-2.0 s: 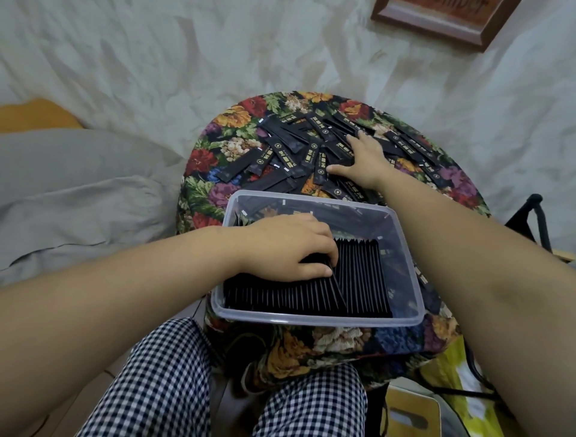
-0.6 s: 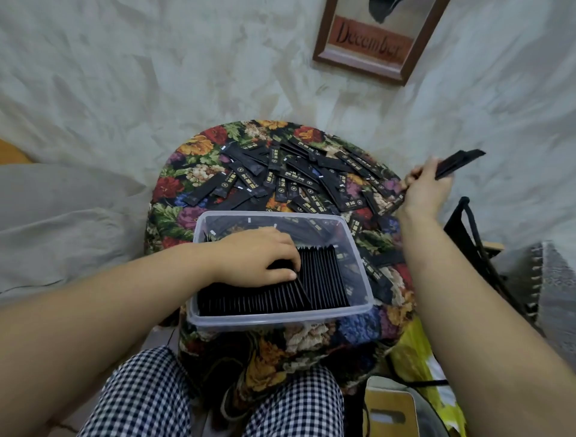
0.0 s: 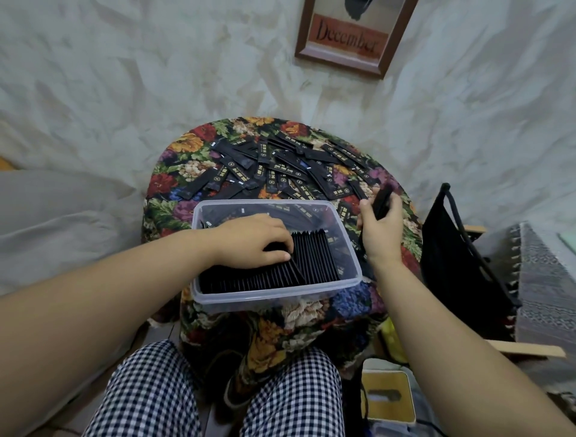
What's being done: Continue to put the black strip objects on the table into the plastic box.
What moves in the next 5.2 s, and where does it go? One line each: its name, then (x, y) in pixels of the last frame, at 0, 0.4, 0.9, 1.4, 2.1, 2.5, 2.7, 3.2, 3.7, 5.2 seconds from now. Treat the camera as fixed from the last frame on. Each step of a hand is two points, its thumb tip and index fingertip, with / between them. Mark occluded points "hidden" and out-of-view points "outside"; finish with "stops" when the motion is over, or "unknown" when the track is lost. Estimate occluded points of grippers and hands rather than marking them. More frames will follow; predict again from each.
bunch of black strip packets: (381, 204) (373, 222) (315, 240) (305, 244) (301, 246) (306, 251) hidden hidden hidden hidden
left hand: (291, 254)/(294, 252) (291, 254)/(294, 252) (291, 255)/(293, 251) (288, 253)/(295, 243) (283, 248)/(294, 214) (290, 256)/(305, 223) (295, 263)/(308, 233) (302, 261)/(310, 248) (298, 262)/(307, 253) (299, 262)/(306, 252)
right hand: (365, 199)/(372, 193) (359, 215)/(358, 216) (302, 246)/(301, 241) (298, 256)/(296, 245) (299, 261)/(303, 252) (299, 261)/(307, 262) (302, 277)/(307, 266) (304, 272)/(306, 264) (365, 203)/(362, 200) (301, 194)/(311, 175)

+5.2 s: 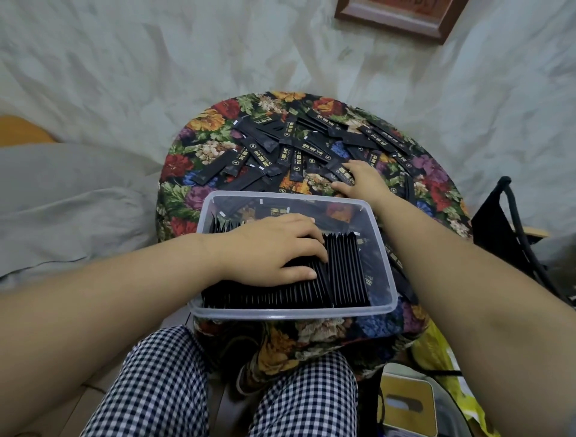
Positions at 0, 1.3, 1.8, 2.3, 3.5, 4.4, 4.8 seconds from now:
bunch of black strip packets: (342, 174) (423, 185) (420, 178) (408, 198) (409, 208) (358, 239) (341, 250)
right hand: (330, 184)/(343, 162) (408, 179)/(420, 166) (414, 172)/(439, 150) (391, 188)/(398, 186) (398, 190)/(404, 186) (337, 243)/(335, 231) (320, 268)/(322, 252)

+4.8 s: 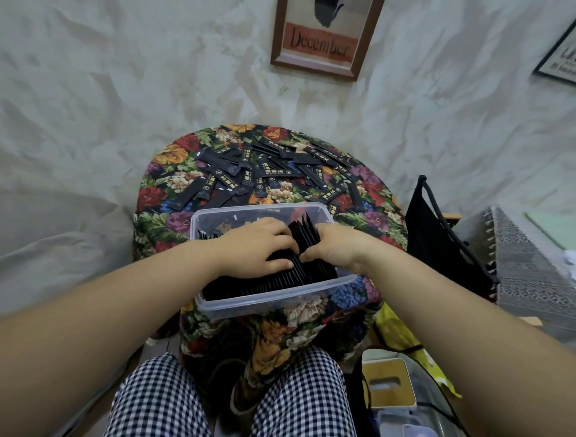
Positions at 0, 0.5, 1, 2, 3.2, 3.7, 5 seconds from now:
left hand: (296, 262)/(302, 249) (294, 261)/(297, 240) (289, 265)/(305, 244) (306, 257)/(317, 233) (307, 260)/(315, 246) (308, 260)/(314, 250) (304, 259)/(309, 253)
right hand: (296, 260)/(295, 248) (298, 263)/(292, 246) (305, 258)/(297, 243) (318, 266)/(313, 254) (348, 219)/(344, 216) (301, 182)/(310, 170) (274, 191)/(277, 162)

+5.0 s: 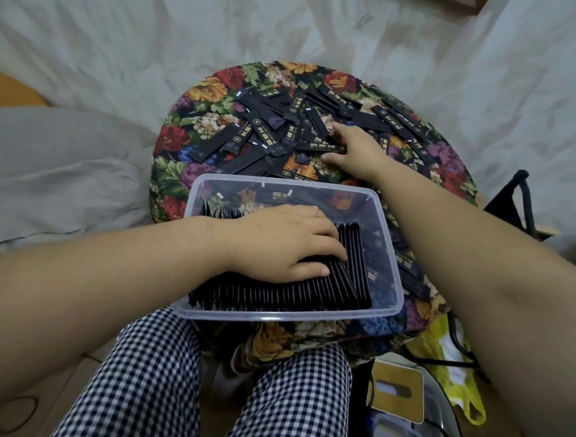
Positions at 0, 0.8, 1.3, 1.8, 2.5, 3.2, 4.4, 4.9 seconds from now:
bunch of black strip packets: (324, 141) (354, 121) (460, 218) (459, 214) (369, 227) (351, 243) (362, 264) hidden
left hand: (334, 266)/(343, 254) (336, 270)/(345, 254) (333, 267)/(350, 253) (336, 267)/(351, 254) (334, 267)/(351, 253) (331, 268)/(349, 248) (338, 263)/(364, 224) (336, 266)/(363, 231)
right hand: (320, 157)/(333, 121) (338, 130)/(351, 121) (442, 207)/(455, 202) (440, 207)/(445, 209) (369, 241)/(353, 216) (343, 275)/(349, 237) (349, 280)/(350, 241) (356, 277)/(353, 241)

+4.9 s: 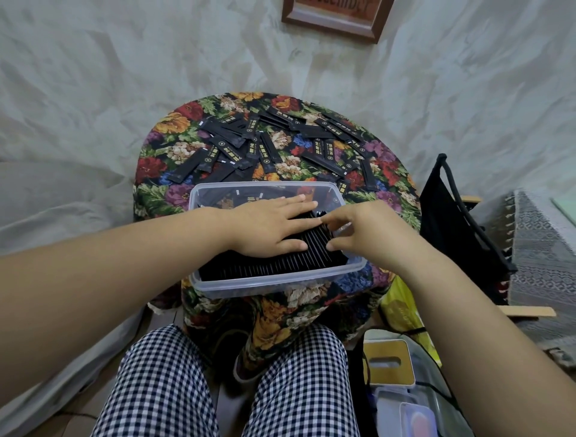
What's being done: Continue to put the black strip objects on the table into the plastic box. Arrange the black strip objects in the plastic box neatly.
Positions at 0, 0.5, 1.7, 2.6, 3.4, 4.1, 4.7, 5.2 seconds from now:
clear plastic box: (275, 238) (275, 238) (275, 238) (265, 235) (191, 231) (98, 233) (135, 233) (155, 235)
bunch of black strip packets: hidden hidden hidden hidden hidden (265, 187) (267, 180) (291, 211)
left hand: (309, 240)/(325, 211) (321, 222)/(333, 200) (326, 234)/(336, 204) (179, 239)/(191, 198) (100, 243)/(102, 201) outside (22, 252)/(28, 211) (51, 252)/(58, 215)
right hand: (325, 244)/(319, 219) (351, 234)/(346, 214) (352, 235)/(347, 217) (346, 226)/(338, 217) (286, 215)/(268, 214) (263, 192)/(273, 174) (275, 197)/(280, 188) (280, 230)/(300, 208)

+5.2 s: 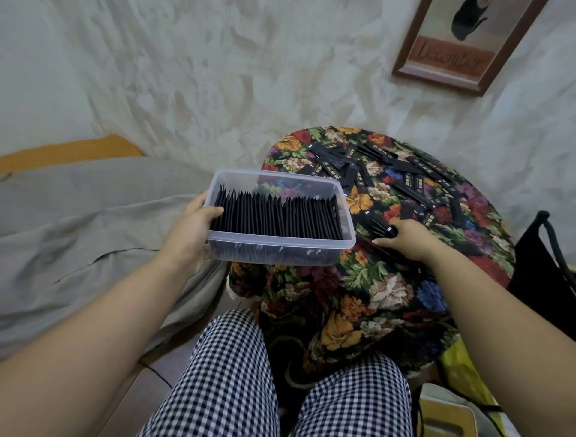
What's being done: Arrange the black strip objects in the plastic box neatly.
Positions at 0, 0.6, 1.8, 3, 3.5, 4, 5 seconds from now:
clear plastic box: (280, 217) (292, 218) (381, 222) (385, 222) stops
bunch of black strip packets: (380, 227) (382, 232) (374, 158) (414, 140) (418, 175) (407, 202) (388, 209)
small bunch of black strip packets: hidden hidden hidden (393, 135) (359, 146) (347, 171) (350, 178)
left hand: (219, 211)/(228, 188) (230, 209)/(238, 187) (342, 189)/(325, 173) (394, 148)/(388, 136) (348, 155)/(348, 171) (341, 184)/(337, 203) (342, 190)/(334, 207)
right hand: (369, 241)/(387, 228) (379, 245)/(389, 240) (361, 171)/(363, 163) (399, 127)/(393, 125) (399, 167)/(400, 174) (396, 191)/(389, 196) (377, 218)/(391, 210)

